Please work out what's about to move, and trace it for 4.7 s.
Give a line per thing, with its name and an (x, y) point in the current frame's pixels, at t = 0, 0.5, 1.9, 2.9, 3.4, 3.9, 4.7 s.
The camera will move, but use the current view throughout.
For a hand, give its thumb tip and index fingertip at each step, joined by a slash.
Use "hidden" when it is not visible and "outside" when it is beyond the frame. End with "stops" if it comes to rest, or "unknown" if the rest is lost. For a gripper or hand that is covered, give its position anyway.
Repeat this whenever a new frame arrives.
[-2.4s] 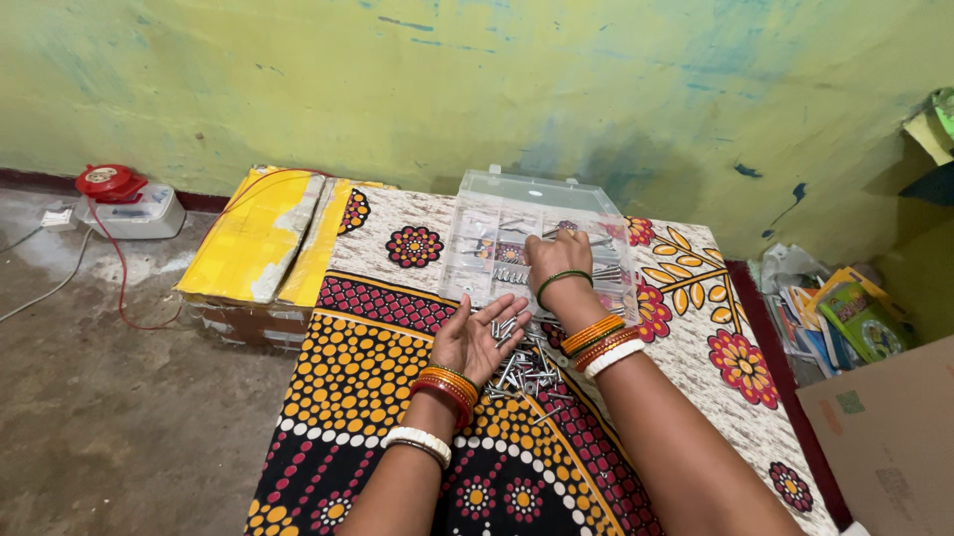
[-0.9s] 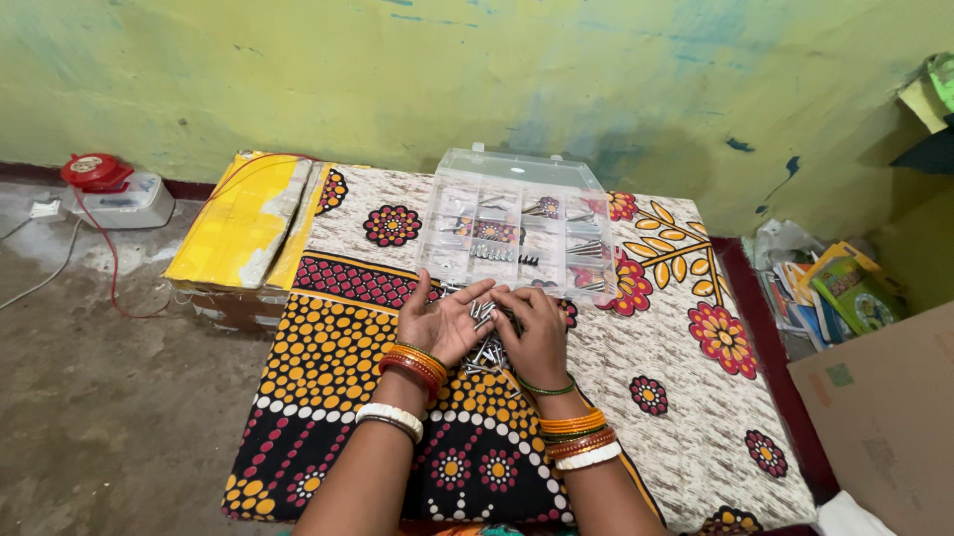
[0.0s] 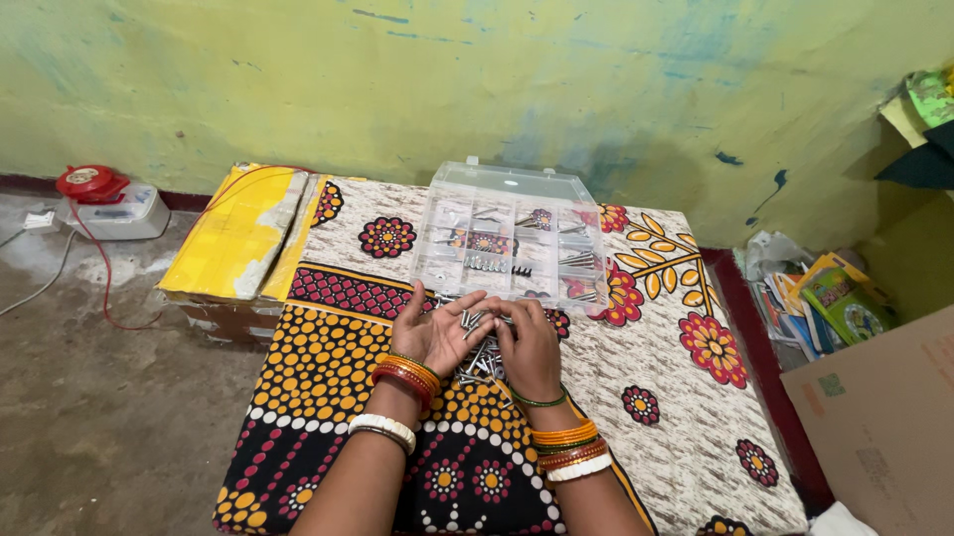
small silver screw: hidden hidden hidden hidden (516, 282) (457, 230) hidden
left hand: (414, 278)/(486, 293) (419, 280)/(487, 295) (414, 283)/(484, 295) (424, 284)/(486, 298) (426, 287)/(485, 297) (432, 288)/(486, 294) (421, 280)/(489, 297)
right hand: (499, 323)/(498, 307) (497, 315)/(502, 309) (495, 322)/(496, 313) (483, 327)/(480, 318) (506, 279)/(504, 277) (459, 231)/(459, 226) (509, 309)/(505, 302)

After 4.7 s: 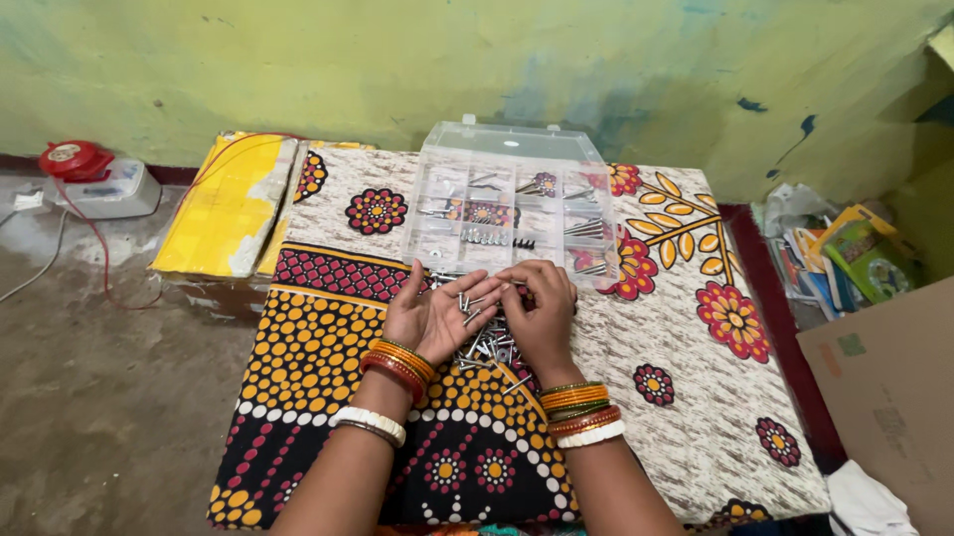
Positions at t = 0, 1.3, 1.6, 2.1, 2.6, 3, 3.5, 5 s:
right hand: (509, 287)/(504, 279) (501, 255)/(505, 252) (474, 237)/(473, 230) (473, 240)/(469, 228) (471, 236)/(471, 224) (495, 268)/(500, 261) (480, 312)/(475, 301) (483, 229)/(479, 218)

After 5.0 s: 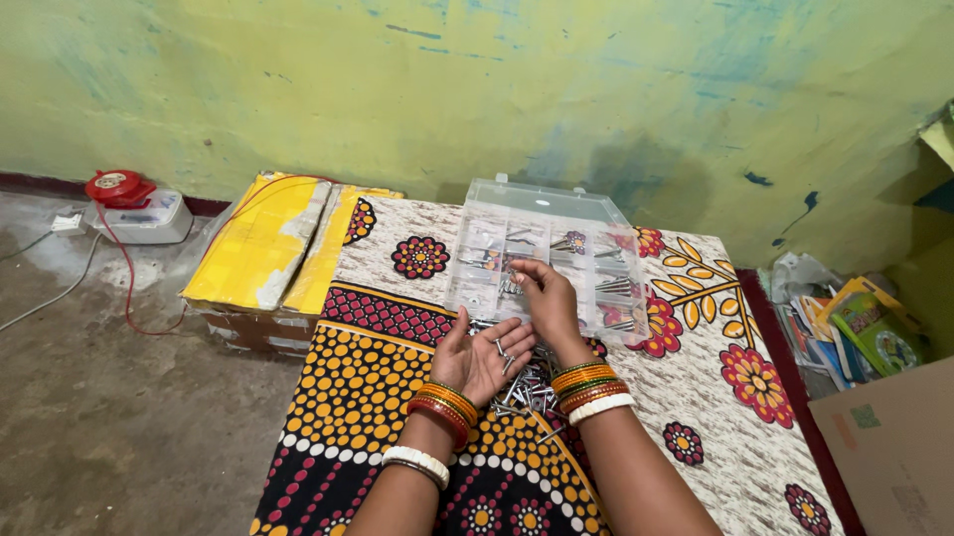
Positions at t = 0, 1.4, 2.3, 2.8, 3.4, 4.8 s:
small silver screw: (511, 271) (583, 266) hidden hidden hidden hidden
right hand: (519, 276)/(514, 266) (590, 269)/(589, 260) (639, 314)/(642, 305) (622, 315)/(625, 305) (574, 321)/(569, 313) (555, 315)/(561, 319)

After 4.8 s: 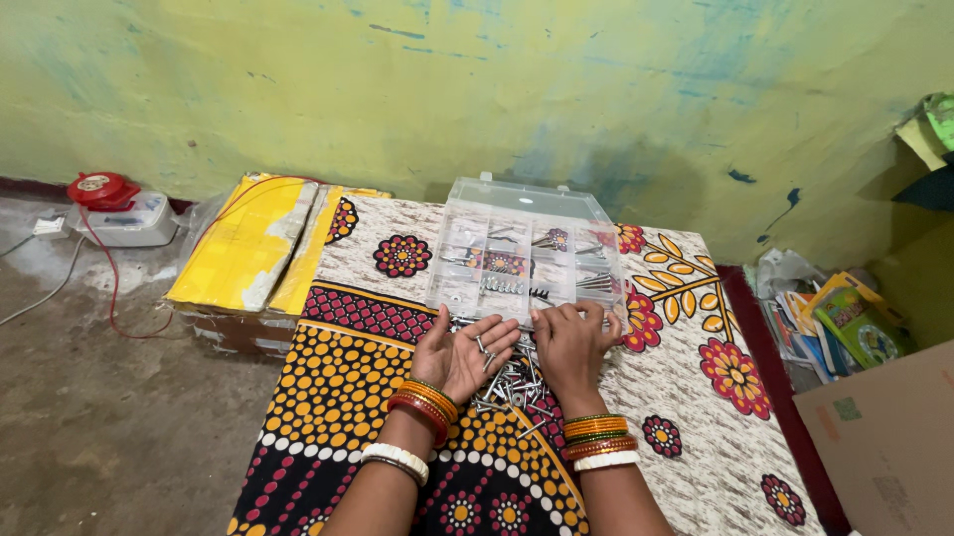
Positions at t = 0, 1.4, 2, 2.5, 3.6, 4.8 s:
right hand: (535, 312)/(542, 316) (558, 295)/(563, 300) (536, 248)/(533, 244) (523, 263)/(522, 256) (525, 254)/(522, 251) (515, 268)/(512, 258)

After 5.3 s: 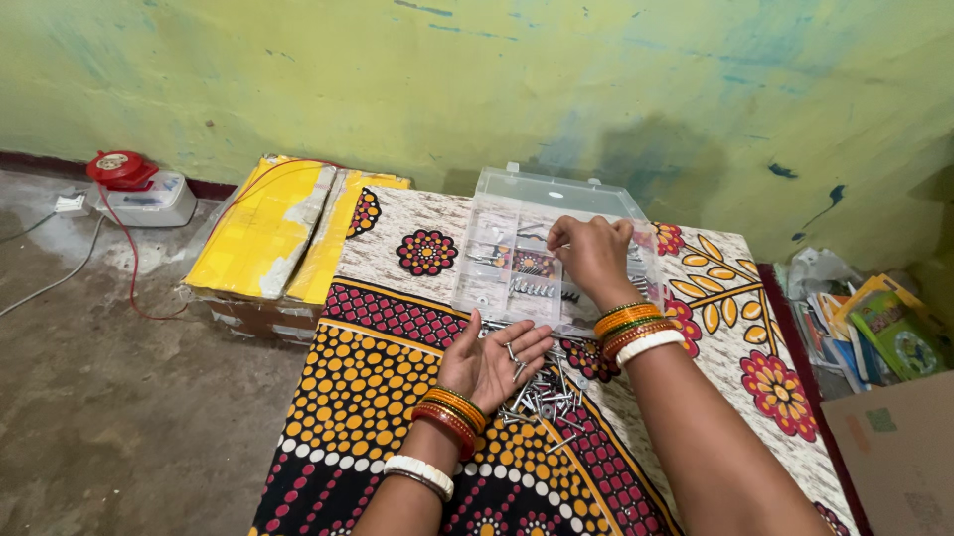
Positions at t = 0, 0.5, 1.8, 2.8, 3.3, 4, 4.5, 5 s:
right hand: (556, 253)/(553, 245) (572, 329)/(567, 322) (540, 275)/(542, 272) (514, 364)/(515, 340) (509, 379)/(516, 366) (530, 297)/(533, 281) (519, 299)/(519, 285) (518, 297)/(519, 285)

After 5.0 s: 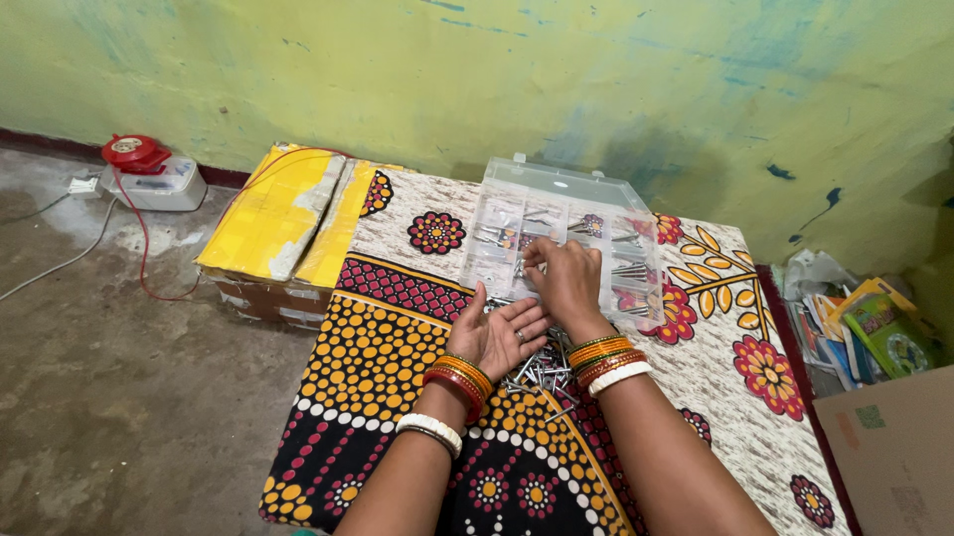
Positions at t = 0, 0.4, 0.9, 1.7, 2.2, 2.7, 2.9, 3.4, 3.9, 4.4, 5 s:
pile of metal screws: (541, 371) (541, 371) (541, 371) (558, 348) (555, 340) (548, 340) (547, 341) (541, 337) (537, 340) (523, 339) (526, 342)
left hand: (475, 282)/(539, 302) (474, 282)/(537, 299) (482, 288)/(530, 298) (533, 336)/(506, 298) (538, 340)/(514, 310) (546, 345)/(517, 301) (544, 348)/(520, 304) (540, 337)/(504, 297) (544, 342)/(514, 302) (519, 348)/(488, 298) (514, 340)/(475, 303)
right hand: (528, 271)/(529, 259) (546, 277)/(552, 267) (569, 345)/(572, 332) (546, 342)/(567, 313) (544, 337)/(566, 314) (543, 341)/(558, 316) (546, 342)/(558, 320) (545, 339)/(560, 318) (547, 341)/(556, 317) (528, 356)/(554, 316) (536, 355)/(556, 317)

